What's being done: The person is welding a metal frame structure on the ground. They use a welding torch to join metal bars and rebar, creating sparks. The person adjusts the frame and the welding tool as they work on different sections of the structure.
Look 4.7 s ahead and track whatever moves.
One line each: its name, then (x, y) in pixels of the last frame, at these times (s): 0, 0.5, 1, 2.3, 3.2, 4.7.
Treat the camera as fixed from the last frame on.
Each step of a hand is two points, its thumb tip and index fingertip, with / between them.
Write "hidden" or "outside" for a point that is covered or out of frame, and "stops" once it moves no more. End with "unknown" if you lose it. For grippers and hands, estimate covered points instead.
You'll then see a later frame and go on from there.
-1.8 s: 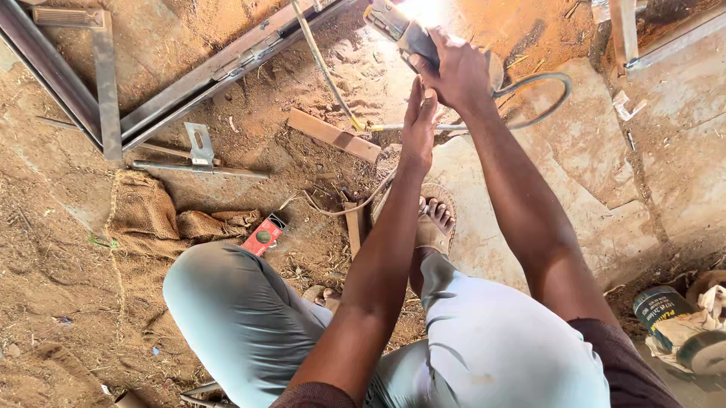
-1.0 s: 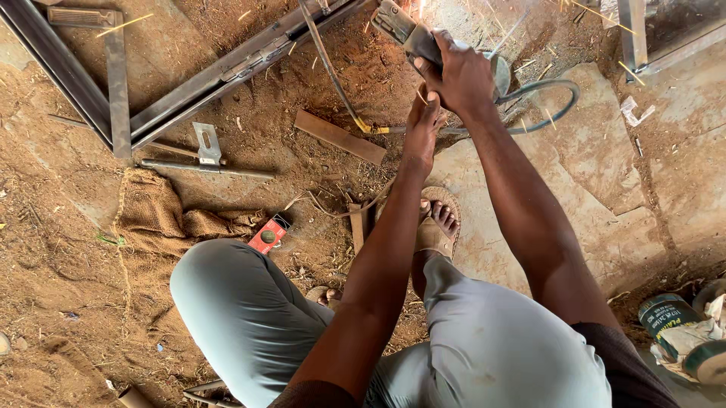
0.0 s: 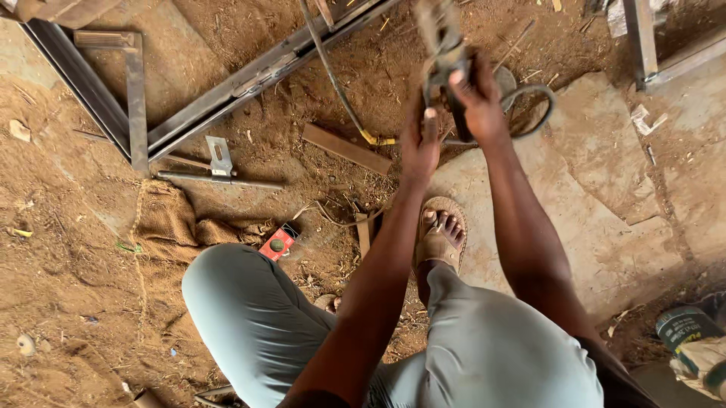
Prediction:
welding electrode holder with cable: (448, 59) (476, 41) (475, 34) (473, 38) (477, 42) (464, 41)
left hand: (434, 111)/(422, 85) (449, 79)/(448, 52) (449, 78)/(444, 52) (449, 74)/(442, 48) (447, 80)/(444, 51) (439, 79)/(433, 50)
right hand: (447, 77)/(470, 42) (450, 48)/(498, 18) (451, 45)/(475, 23) (449, 49)/(467, 36) (448, 51)/(478, 27) (440, 49)/(471, 26)

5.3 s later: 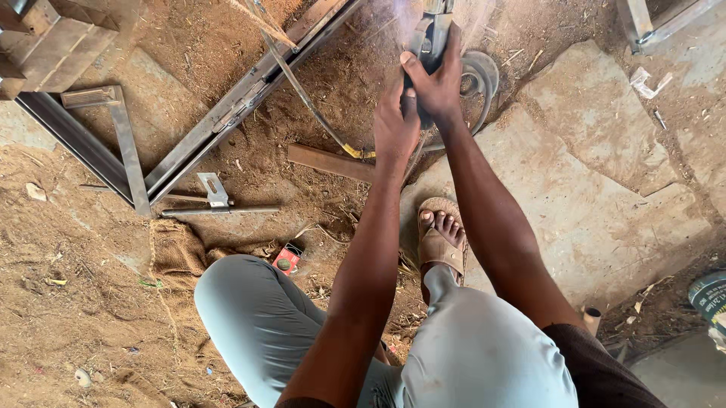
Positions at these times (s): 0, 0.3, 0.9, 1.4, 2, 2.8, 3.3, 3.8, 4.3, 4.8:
welding electrode holder with cable: (431, 41) (430, 44) (430, 40) (539, 117) (649, 228) (579, 172) (569, 167) (560, 176) stops
thin rusty rebar rod: (421, 147) (421, 147) (421, 147) (421, 147) (398, 188) (356, 214) (349, 190) (356, 179) (391, 166) (364, 196)
left hand: (410, 90)/(404, 68) (409, 91)/(400, 65) (408, 88)/(398, 61) (406, 164)/(404, 148) (405, 200)/(398, 186) (381, 217)/(382, 214) (393, 211)/(385, 202) (391, 206)/(386, 202) (389, 212)/(385, 206) (389, 206)/(386, 199)
right hand: (406, 58)/(440, 22) (404, 60)/(436, 24) (405, 57)/(439, 19) (507, 127)/(563, 103) (605, 241)/(654, 228) (548, 201)/(599, 172) (549, 190)/(588, 163) (537, 191)/(574, 170) (542, 188)/(574, 168) (546, 187)/(574, 168)

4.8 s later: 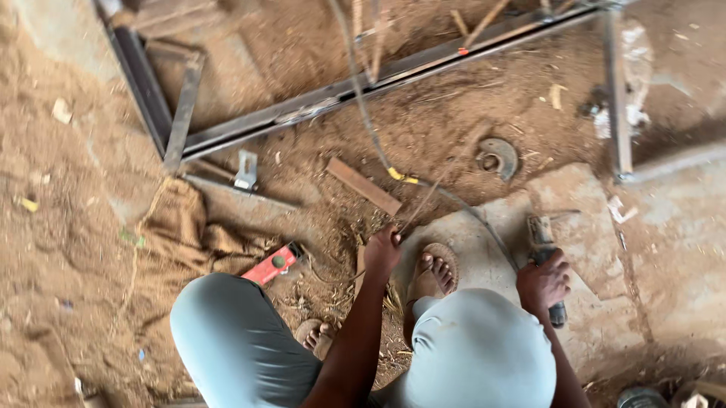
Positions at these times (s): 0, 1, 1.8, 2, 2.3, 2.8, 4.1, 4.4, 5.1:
welding electrode holder with cable: (544, 258) (512, 289) outside outside (475, 378) (538, 191) (315, 298) (285, 275) outside
thin rusty rebar rod: (422, 204) (241, 241) outside outside hidden hidden hidden outside hidden
left hand: (395, 238)/(394, 231) (271, 300)/(276, 293) outside outside outside outside outside outside unknown
right hand: (531, 264)/(557, 254) (507, 308)/(529, 276) outside outside outside/(509, 351) (455, 238)/(603, 173) (271, 262)/(312, 315) (261, 241)/(316, 283) outside/(715, 364)

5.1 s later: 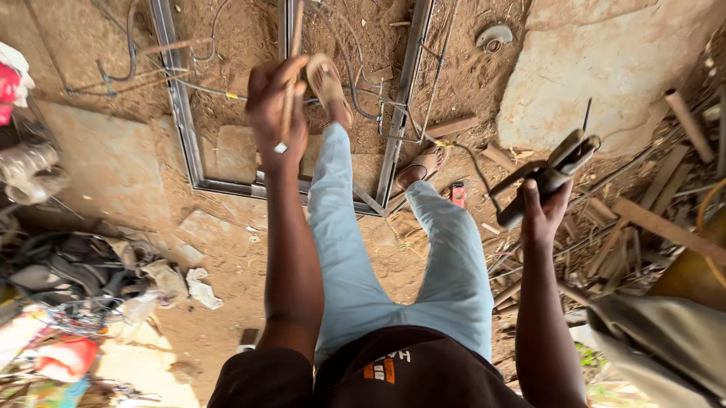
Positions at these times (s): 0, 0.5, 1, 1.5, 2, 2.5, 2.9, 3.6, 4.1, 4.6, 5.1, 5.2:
welding electrode holder with cable: (552, 173) (544, 134) (536, 79) (516, 72) (512, 60) (544, 30) outside outside outside outside stops
thin rusty rebar rod: (292, 77) outside outside outside outside outside outside stops
left hand: (299, 82)/(299, 60) outside outside/(354, 16) outside outside outside outside outside outside outside stops
right hand: (528, 180)/(553, 166) (503, 138)/(552, 130) (501, 81)/(560, 86) (491, 68)/(536, 82) (490, 55)/(532, 63) (546, 13)/(581, 12) outside outside outside outside stops

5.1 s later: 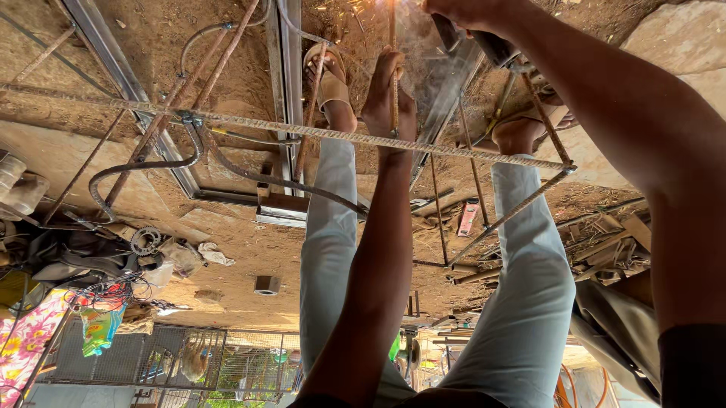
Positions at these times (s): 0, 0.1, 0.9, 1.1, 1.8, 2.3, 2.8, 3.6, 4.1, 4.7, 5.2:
welding electrode holder with cable: (482, 39) (481, 38) (481, 41) (481, 42) (660, 81) (644, 132) (467, 125) (477, 108) (469, 94) (462, 83) outside
thin rusty rebar rod: (394, 66) (393, 65) (393, 67) (394, 70) (398, 74) (400, 74) (407, 75) (403, 75) (388, 53) (371, 79) (356, 100)
left hand: (391, 78)/(394, 51) (391, 80)/(394, 51) (393, 83)/(393, 52) (394, 90)/(391, 56) (404, 90)/(397, 55) (412, 83)/(389, 53) (402, 72)/(399, 44) (405, 78)/(400, 51) (392, 80)/(389, 55) (431, 129)/(441, 114) (419, 93)/(435, 113)
right hand: (430, 7)/(437, 7) (427, 7)/(437, 7) (425, 10)/(440, 15) (427, 15)/(443, 19) (680, 54)/(676, 59) (563, 179)/(658, 127) (438, 156)/(489, 105) (441, 146)/(510, 90) (435, 148)/(504, 73) (462, 122)/(501, 48) (681, 273)/outside

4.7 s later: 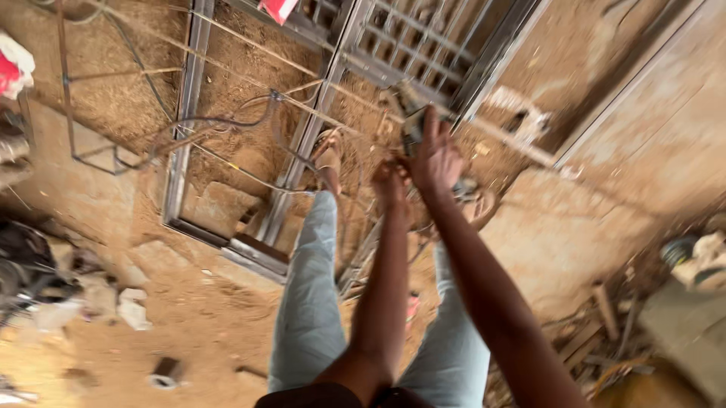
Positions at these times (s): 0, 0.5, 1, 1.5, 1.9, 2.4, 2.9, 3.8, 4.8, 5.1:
welding electrode holder with cable: (415, 122) (532, 176) (522, 174) (489, 148) (506, 120) (493, 112) (483, 118) (463, 129) (458, 121) (460, 140)
left hand: (394, 157)/(401, 152) (391, 142)/(397, 159) (389, 135)/(396, 144) (387, 142)/(397, 148) (389, 154)/(404, 157) (394, 148)/(383, 137) (401, 151)/(379, 140) (394, 148)/(401, 152) (397, 154)/(398, 157) (392, 148)/(393, 154)
right hand: (413, 150)/(434, 104) (505, 197)/(541, 156) (503, 209)/(525, 151) (477, 165)/(482, 121) (496, 146)/(498, 110) (484, 140)/(485, 103) (471, 143)/(476, 99) (448, 155)/(451, 109) (460, 147)/(450, 102) (457, 164)/(448, 130)

